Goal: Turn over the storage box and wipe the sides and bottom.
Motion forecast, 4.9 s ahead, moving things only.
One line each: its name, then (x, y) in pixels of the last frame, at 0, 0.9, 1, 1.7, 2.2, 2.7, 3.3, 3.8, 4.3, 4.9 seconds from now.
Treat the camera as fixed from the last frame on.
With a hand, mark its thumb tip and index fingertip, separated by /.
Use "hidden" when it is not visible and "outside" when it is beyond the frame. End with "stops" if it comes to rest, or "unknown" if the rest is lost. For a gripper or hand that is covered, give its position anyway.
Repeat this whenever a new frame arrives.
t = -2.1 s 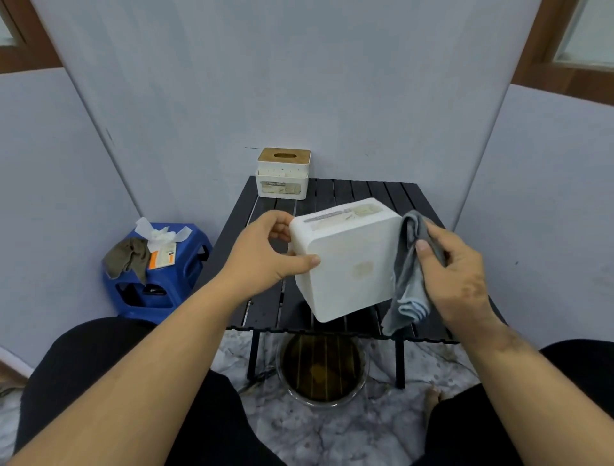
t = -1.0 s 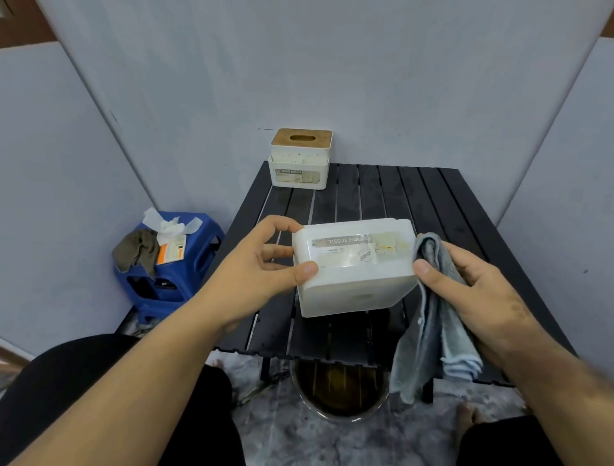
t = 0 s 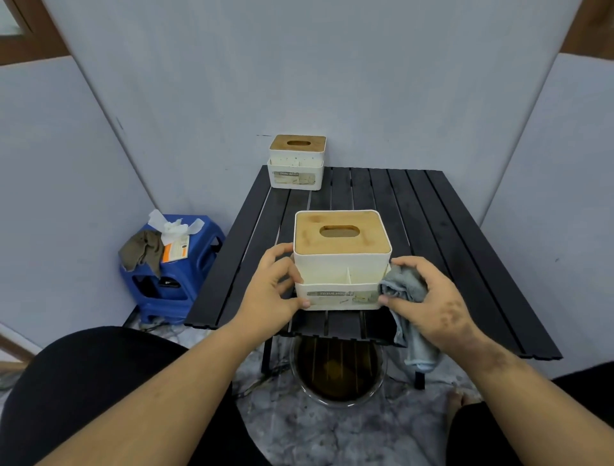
white storage box with wooden lid: (342, 260) (343, 259) (343, 259) (340, 258) (339, 251) (339, 249) (343, 249) (345, 248) (348, 250) (339, 253)
gray-blue cleaning cloth: (409, 309) (379, 259) (383, 250) (400, 286) (404, 279) (402, 277) (405, 280) (422, 280) (424, 274) (364, 250)
left hand: (309, 303)/(301, 288) (325, 288)/(313, 254) (324, 289)/(312, 254) (327, 286)/(311, 255) (328, 280)/(313, 250) (327, 277)/(313, 247) (329, 277)/(317, 250) (329, 276)/(316, 251) (329, 275)/(318, 249) (324, 275)/(311, 276)
right hand: (380, 302)/(391, 266) (385, 273)/(370, 256) (388, 269)/(374, 255) (361, 269)/(348, 252) (367, 255)/(363, 237) (359, 260)/(368, 236) (365, 269)/(369, 243) (380, 265)/(384, 243) (377, 258)/(384, 235) (325, 219)/(333, 199)

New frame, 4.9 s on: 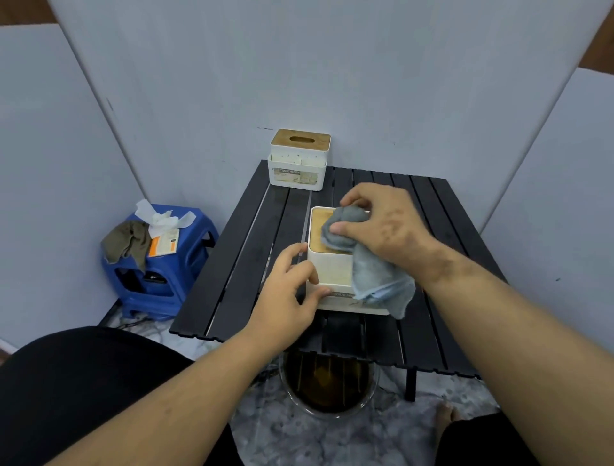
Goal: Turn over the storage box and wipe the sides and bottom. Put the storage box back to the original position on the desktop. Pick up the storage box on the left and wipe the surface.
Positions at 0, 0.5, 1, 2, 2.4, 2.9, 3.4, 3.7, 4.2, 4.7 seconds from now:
white storage box with wooden lid: (342, 263) (358, 265) (360, 268) (382, 173) (380, 165) (383, 165) stops
white storage box with wooden lid: (299, 160) (299, 160) (299, 160) (299, 160) (299, 160) (299, 160) (299, 160) (297, 159) (298, 156) (347, 169)
gray-blue cleaning cloth: (372, 264) (385, 234) (422, 294) (424, 194) (415, 182) (418, 185) (357, 178) (324, 172) (323, 167) (399, 188)
left hand: (326, 287)/(312, 287) (326, 291)/(308, 286) (328, 294)/(316, 282) (368, 187)/(355, 167) (368, 173)/(358, 157) (372, 174)/(359, 158) (311, 156)/(302, 139) (284, 160)/(276, 136) (285, 169)/(278, 139) (328, 195)/(316, 147)
right hand: (332, 227)/(341, 206) (362, 202)/(370, 194) (427, 251)/(409, 252) (397, 195)/(417, 157) (393, 181)/(408, 152) (397, 182)/(413, 155) (338, 169)/(350, 140) (303, 167)/(324, 140) (301, 176)/(326, 140) (362, 205)/(392, 140)

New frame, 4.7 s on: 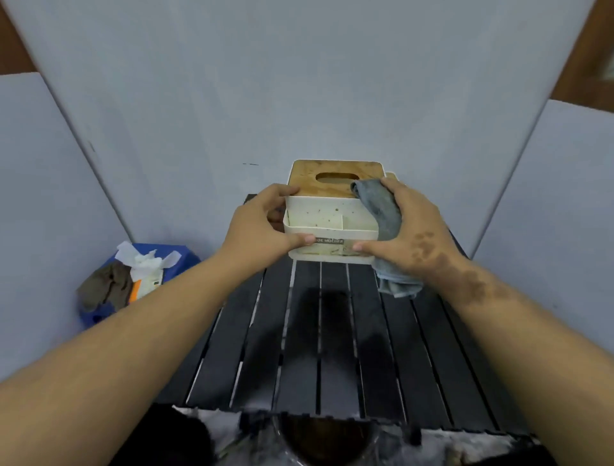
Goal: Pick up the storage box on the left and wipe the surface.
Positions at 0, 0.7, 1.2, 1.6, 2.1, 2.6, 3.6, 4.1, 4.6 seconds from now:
white storage box with wooden lid: (334, 210) (345, 311) (342, 309) (344, 309) (333, 313) (324, 308) (337, 314) (342, 312) (351, 310)
gray-blue cleaning cloth: (388, 231) (401, 335) (392, 335) (403, 340) (359, 352) (352, 332) (340, 309) (359, 297) (419, 297)
left hand: (315, 241)/(300, 191) (328, 352)/(311, 294) (324, 353)/(311, 300) (325, 353)/(307, 299) (318, 349)/(316, 319) (315, 344)/(300, 350) (318, 347)/(298, 353) (320, 350)/(297, 356) (318, 347)/(307, 343)
right hand: (351, 250)/(377, 182) (374, 344)/(392, 285) (360, 302)/(357, 290) (363, 302)/(362, 291) (317, 308)/(317, 284) (304, 285)/(310, 289) (295, 264)/(303, 259) (322, 262)/(315, 256) (385, 269)/(370, 264)

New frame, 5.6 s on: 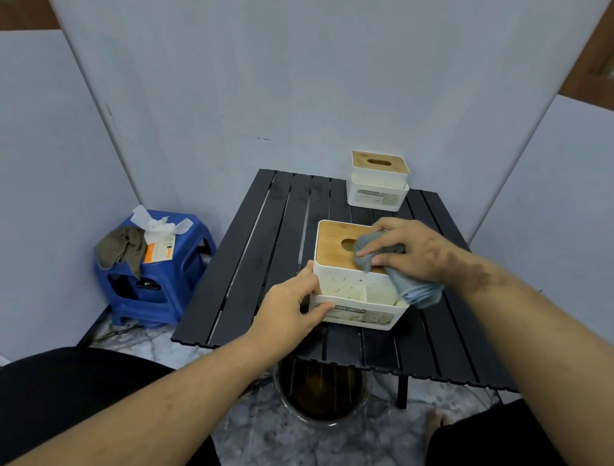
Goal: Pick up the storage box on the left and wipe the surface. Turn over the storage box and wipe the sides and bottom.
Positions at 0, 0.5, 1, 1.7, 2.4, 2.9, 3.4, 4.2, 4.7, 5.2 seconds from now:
white storage box with wooden lid: (359, 276) (352, 272) (355, 281) (366, 280) (365, 281) (363, 280) (362, 281) (360, 275) (367, 254) (338, 266)
gray-blue cleaning cloth: (403, 274) (405, 283) (357, 276) (441, 273) (450, 334) (433, 315) (403, 309) (422, 312) (438, 281) (393, 320)
left hand: (330, 302)/(319, 283) (331, 302)/(312, 303) (333, 302)/(317, 291) (334, 306)/(321, 301) (335, 307)/(320, 305) (334, 309)/(317, 306) (332, 307)/(321, 305) (331, 255)/(323, 238) (332, 263)/(326, 216) (307, 232)/(312, 213)
right hand: (373, 264)/(360, 256) (372, 266)/(361, 263) (320, 253)/(311, 249) (412, 252)/(399, 242) (423, 303)/(410, 294) (420, 283)/(406, 275) (402, 305)/(393, 291) (414, 269)/(410, 248) (423, 252)/(415, 228) (382, 285)/(389, 263)

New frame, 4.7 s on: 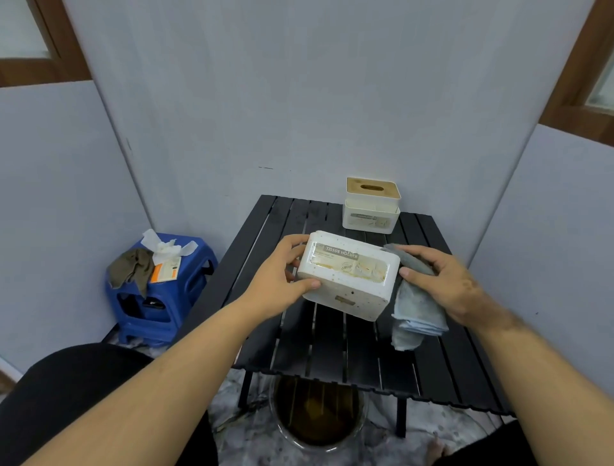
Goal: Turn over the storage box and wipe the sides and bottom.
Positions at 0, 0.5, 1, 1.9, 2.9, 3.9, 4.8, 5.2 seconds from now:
white storage box with wooden lid: (348, 274) (320, 284) (317, 282) (312, 283) (317, 281) (318, 283) (317, 282) (322, 284)
gray-blue cleaning cloth: (414, 300) (368, 336) (356, 343) (365, 291) (363, 308) (364, 275) (359, 272) (364, 277)
left hand: (316, 282)/(310, 239) (293, 253)/(299, 235) (281, 251)/(287, 228) (301, 292)/(302, 266) (307, 295)/(309, 267) (304, 292)/(306, 267) (307, 292)/(306, 270) (312, 295)/(313, 272)
right hand: (400, 272)/(392, 249) (359, 302)/(366, 282) (342, 313)/(350, 288) (339, 278)/(345, 254) (334, 297)/(340, 272) (334, 254)/(353, 238) (331, 254)/(348, 233) (335, 257)/(352, 241)

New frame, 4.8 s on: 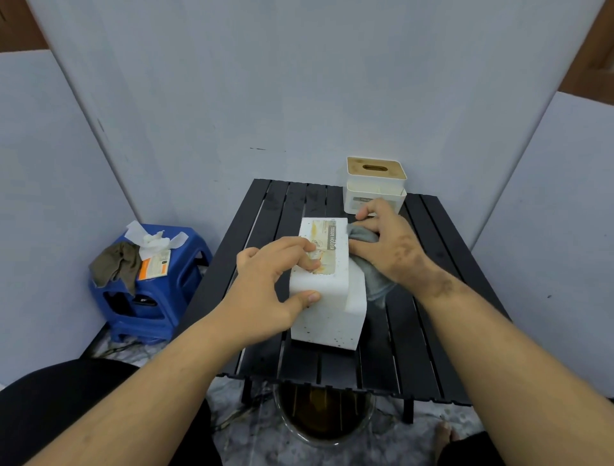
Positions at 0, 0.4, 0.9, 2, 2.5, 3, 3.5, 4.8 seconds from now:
white storage box with wooden lid: (327, 282) (334, 285) (335, 287) (335, 292) stops
gray-blue cleaning cloth: (372, 267) (379, 273) (388, 270) (402, 324) (389, 324) (388, 278) (434, 287) (380, 270)
left hand: (316, 295)/(314, 269) (323, 298)/(322, 272) (324, 297)/(323, 270) (328, 300)/(329, 271) (326, 301)/(327, 275) (330, 301)/(329, 274) (325, 298)/(330, 269) (316, 295)/(318, 265)
right hand: (341, 247)/(359, 223) (345, 251)/(363, 232) (352, 248)/(373, 226) (372, 301)/(394, 282) (356, 298)/(384, 283) (353, 249)/(375, 233) (415, 253)/(431, 231) (365, 244)/(361, 223)

